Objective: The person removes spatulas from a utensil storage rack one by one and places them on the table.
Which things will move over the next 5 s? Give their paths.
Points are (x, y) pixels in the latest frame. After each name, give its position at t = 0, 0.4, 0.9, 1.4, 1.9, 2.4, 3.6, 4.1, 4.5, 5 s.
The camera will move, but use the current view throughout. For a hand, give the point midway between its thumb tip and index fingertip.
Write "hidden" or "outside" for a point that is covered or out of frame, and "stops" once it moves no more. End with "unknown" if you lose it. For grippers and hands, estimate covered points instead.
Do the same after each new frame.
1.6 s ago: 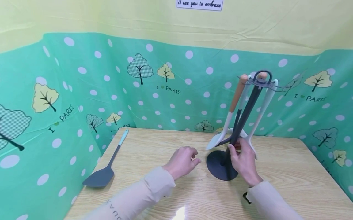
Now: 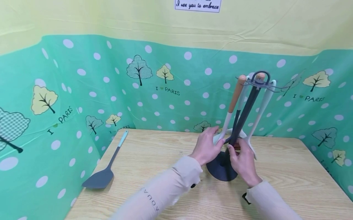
white spatula with wooden handle: (227, 121) (227, 121) (227, 121) (226, 122) (226, 122) (226, 123) (225, 121) (220, 123) (216, 125) (211, 131)
left hand: (221, 133) (221, 128) (225, 128) (224, 130) (224, 134) (224, 135) (224, 134) (221, 134) (216, 136) (211, 141)

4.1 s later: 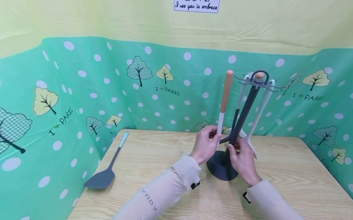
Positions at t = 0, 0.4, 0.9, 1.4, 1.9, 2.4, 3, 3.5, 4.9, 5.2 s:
white spatula with wooden handle: (220, 122) (216, 125) (211, 131) (204, 136) (199, 141) (191, 144) (178, 147) (170, 151) (147, 149) (144, 149)
left hand: (221, 133) (216, 136) (211, 141) (204, 146) (198, 151) (190, 155) (177, 158) (168, 162) (144, 160) (140, 159)

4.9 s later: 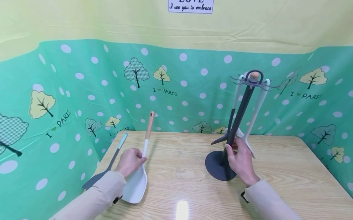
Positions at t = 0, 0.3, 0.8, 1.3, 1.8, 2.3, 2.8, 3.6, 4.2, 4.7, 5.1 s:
white spatula with wooden handle: (145, 150) (142, 150) (137, 150) (134, 152) (137, 153) (137, 154) stops
left hand: (142, 161) (138, 160) (132, 158) (129, 160) (131, 159) (132, 161) (131, 161) (131, 162) (133, 157) (142, 145) (148, 160)

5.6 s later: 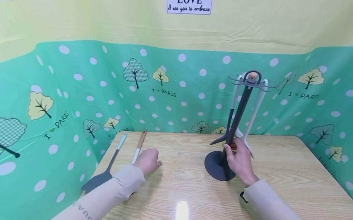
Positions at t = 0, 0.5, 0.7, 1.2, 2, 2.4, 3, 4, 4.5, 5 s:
left hand: (156, 164) (163, 166) (166, 165) (178, 165) (202, 151) (213, 144) (223, 130) (228, 125) (228, 127) (225, 128)

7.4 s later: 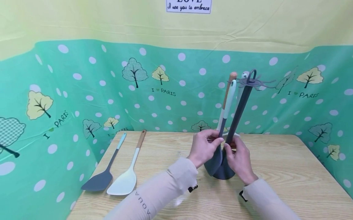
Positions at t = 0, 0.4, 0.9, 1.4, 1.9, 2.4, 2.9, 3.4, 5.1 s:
dark gray spatula with mint handle: (222, 128) (223, 129) (222, 129) (219, 128) (217, 130) (210, 135) (204, 140) (197, 145) (168, 152)
left hand: (222, 138) (223, 139) (223, 137) (221, 137) (218, 138) (211, 143) (206, 149) (197, 153) (166, 161)

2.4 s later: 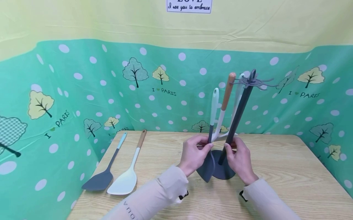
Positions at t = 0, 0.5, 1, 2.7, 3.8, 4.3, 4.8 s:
dark gray spatula with mint handle: (210, 135) (205, 140) (197, 145) (168, 152) (157, 153) (157, 155) (155, 158)
left hand: (212, 143) (206, 148) (198, 153) (167, 161) (155, 161) (154, 164) (152, 165)

